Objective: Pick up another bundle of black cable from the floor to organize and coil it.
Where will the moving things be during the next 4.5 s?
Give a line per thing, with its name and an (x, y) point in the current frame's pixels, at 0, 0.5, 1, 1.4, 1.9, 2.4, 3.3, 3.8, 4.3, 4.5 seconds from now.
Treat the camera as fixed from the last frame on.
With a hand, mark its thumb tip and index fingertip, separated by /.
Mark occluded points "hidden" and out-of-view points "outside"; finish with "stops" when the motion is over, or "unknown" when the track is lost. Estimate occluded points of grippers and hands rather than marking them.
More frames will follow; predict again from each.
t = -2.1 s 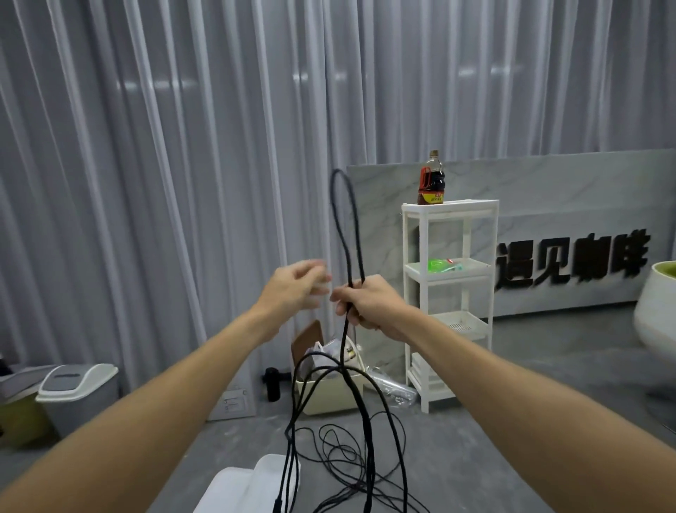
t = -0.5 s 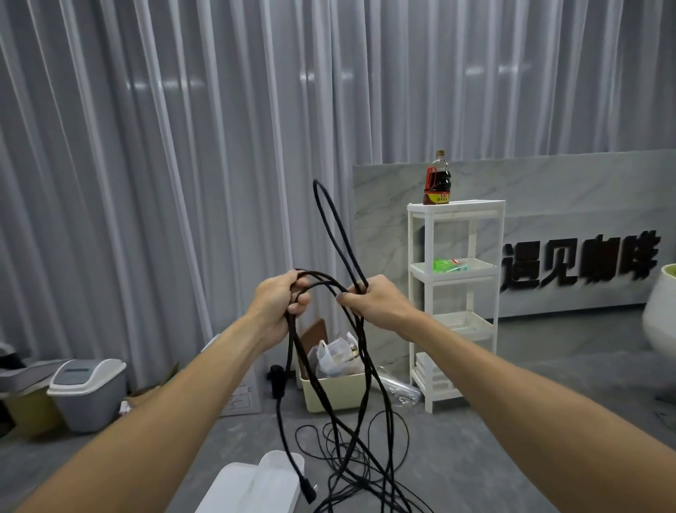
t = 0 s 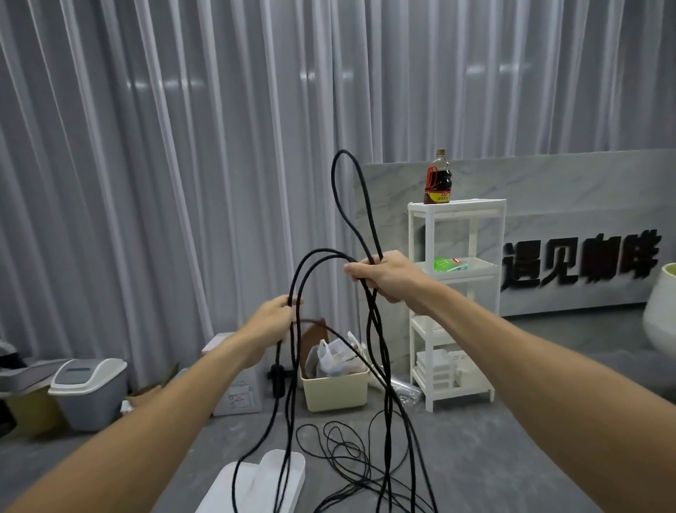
thick black cable: (370, 307) (373, 302) (385, 290) (382, 291) (385, 302) (380, 319) (345, 270) (342, 251) (348, 258) (333, 258)
left hand: (286, 309)/(303, 300) (334, 255)/(321, 230) (326, 214)/(330, 223) (332, 258)/(332, 236) (350, 254)/(350, 270) (292, 311)/(299, 321) (356, 316)/(362, 326) (314, 205)/(327, 209) (317, 200)/(329, 191) (315, 267)/(330, 267)
right hand: (344, 263)/(351, 280) (348, 254)/(356, 270) (360, 267)/(368, 272) (357, 263)/(363, 272) (363, 281)/(364, 280) (383, 201)/(390, 234) (398, 148)/(393, 178) (374, 241)/(368, 259) (358, 245)/(354, 255) (376, 224)/(360, 246)

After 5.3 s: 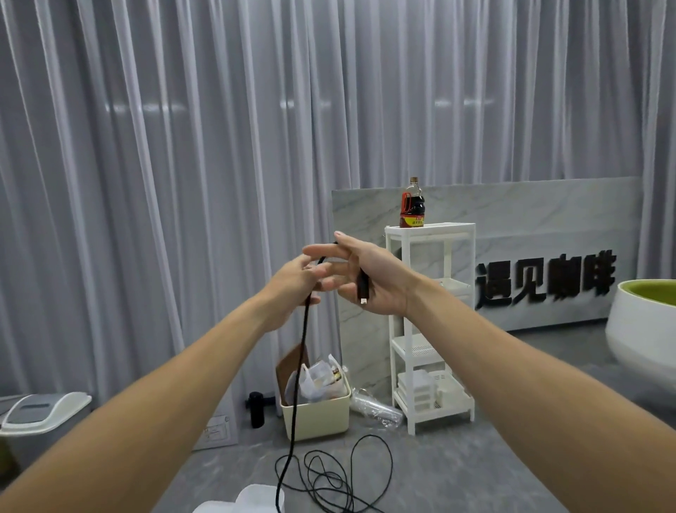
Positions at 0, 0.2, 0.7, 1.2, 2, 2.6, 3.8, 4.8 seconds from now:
thick black cable: (306, 317) (314, 326) (314, 450) outside outside outside outside outside
left hand: (330, 269)/(333, 255) (325, 274)/(340, 262) (335, 364)/(344, 382) (346, 489)/outside outside outside outside outside
right hand: (333, 235)/(302, 255) (328, 233)/(298, 249) (327, 326)/(313, 314) (335, 425)/(336, 402) outside outside outside/(345, 491) outside

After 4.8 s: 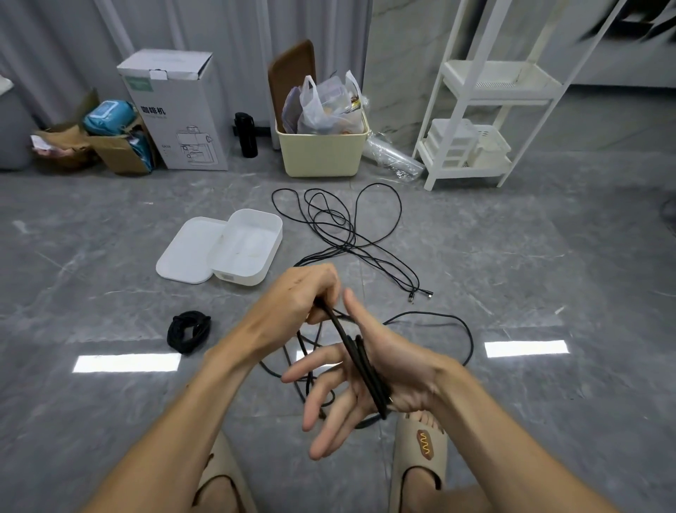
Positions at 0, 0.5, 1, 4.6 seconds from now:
thick black cable: (359, 360) (368, 383) (386, 340) (407, 310)
right hand: (332, 290)/(278, 391) (326, 310)/(276, 296) (398, 244)/(394, 214) (396, 243)/(403, 209)

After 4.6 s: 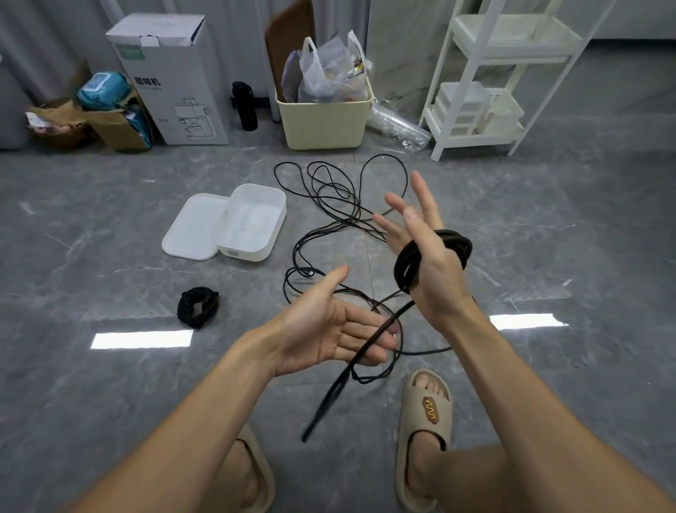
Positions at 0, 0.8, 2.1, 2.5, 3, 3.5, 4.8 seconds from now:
thick black cable: (414, 277) (386, 346) (393, 284) (393, 271) (414, 267) (366, 313) (417, 247)
left hand: (353, 265)/(394, 336) (360, 297)/(364, 290) (376, 301)/(385, 261) (384, 282)/(397, 295) (358, 275)/(359, 310) (341, 220)/(336, 269) (375, 310)/(379, 331)
right hand: (403, 209)/(410, 172) (330, 320)/(343, 409) (356, 254)/(300, 246) (400, 208)/(381, 164) (403, 217)/(389, 188) (315, 239)/(288, 299) (376, 241)/(360, 189)

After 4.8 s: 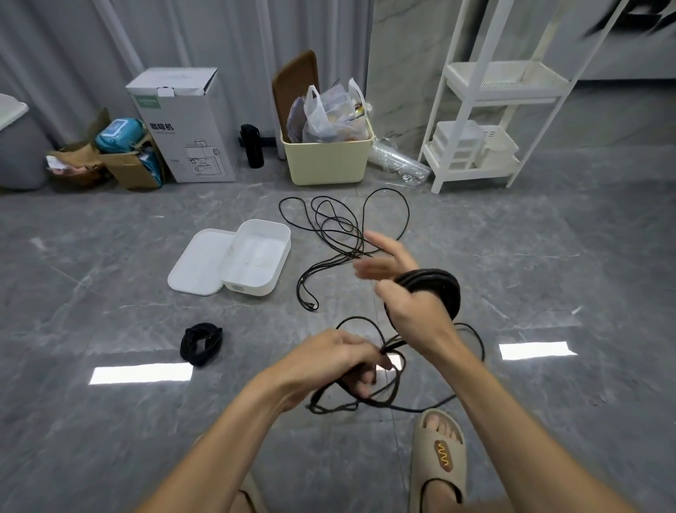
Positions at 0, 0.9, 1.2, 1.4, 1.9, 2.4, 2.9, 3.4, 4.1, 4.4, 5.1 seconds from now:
thick black cable: (423, 291) (382, 339) (390, 308) (409, 270) hidden hidden hidden hidden hidden hidden hidden
left hand: (382, 355)/(387, 378) (301, 292)/(330, 298) (316, 309)/(337, 308) (347, 306)/(346, 249) outside unknown
right hand: (382, 285)/(365, 234) (357, 375)/(320, 398) (360, 332)/(313, 348) (370, 264)/(314, 270) unknown

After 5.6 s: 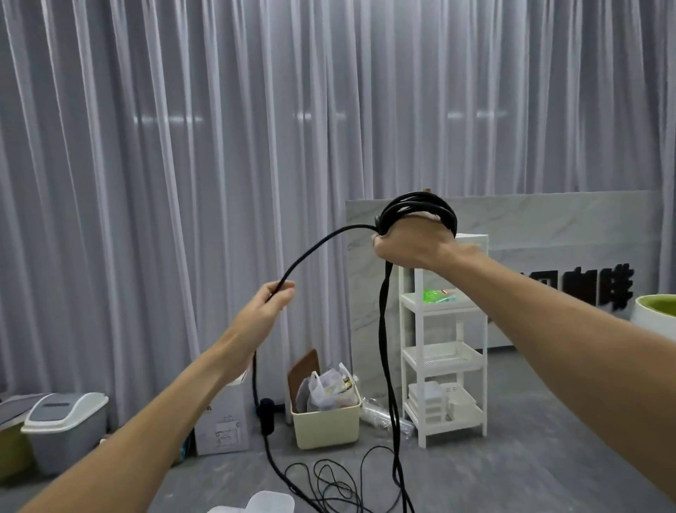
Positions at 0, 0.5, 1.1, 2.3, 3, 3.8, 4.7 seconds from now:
thick black cable: (396, 217) (374, 231) (369, 226) (400, 235) (390, 251) (371, 259) (348, 274)
left hand: (293, 288)/(300, 285) (318, 295)/(311, 277) (333, 275)/(347, 269) (288, 275)/(296, 285) (283, 314)/(294, 300) (293, 285)/(288, 280) (363, 345)/(380, 346)
right hand: (385, 236)/(400, 247) (338, 261)/(356, 273) (333, 256)/(351, 273) (372, 266)/(359, 273) (361, 236)/(326, 231) (327, 240)/(305, 260) (314, 252)/(289, 220)

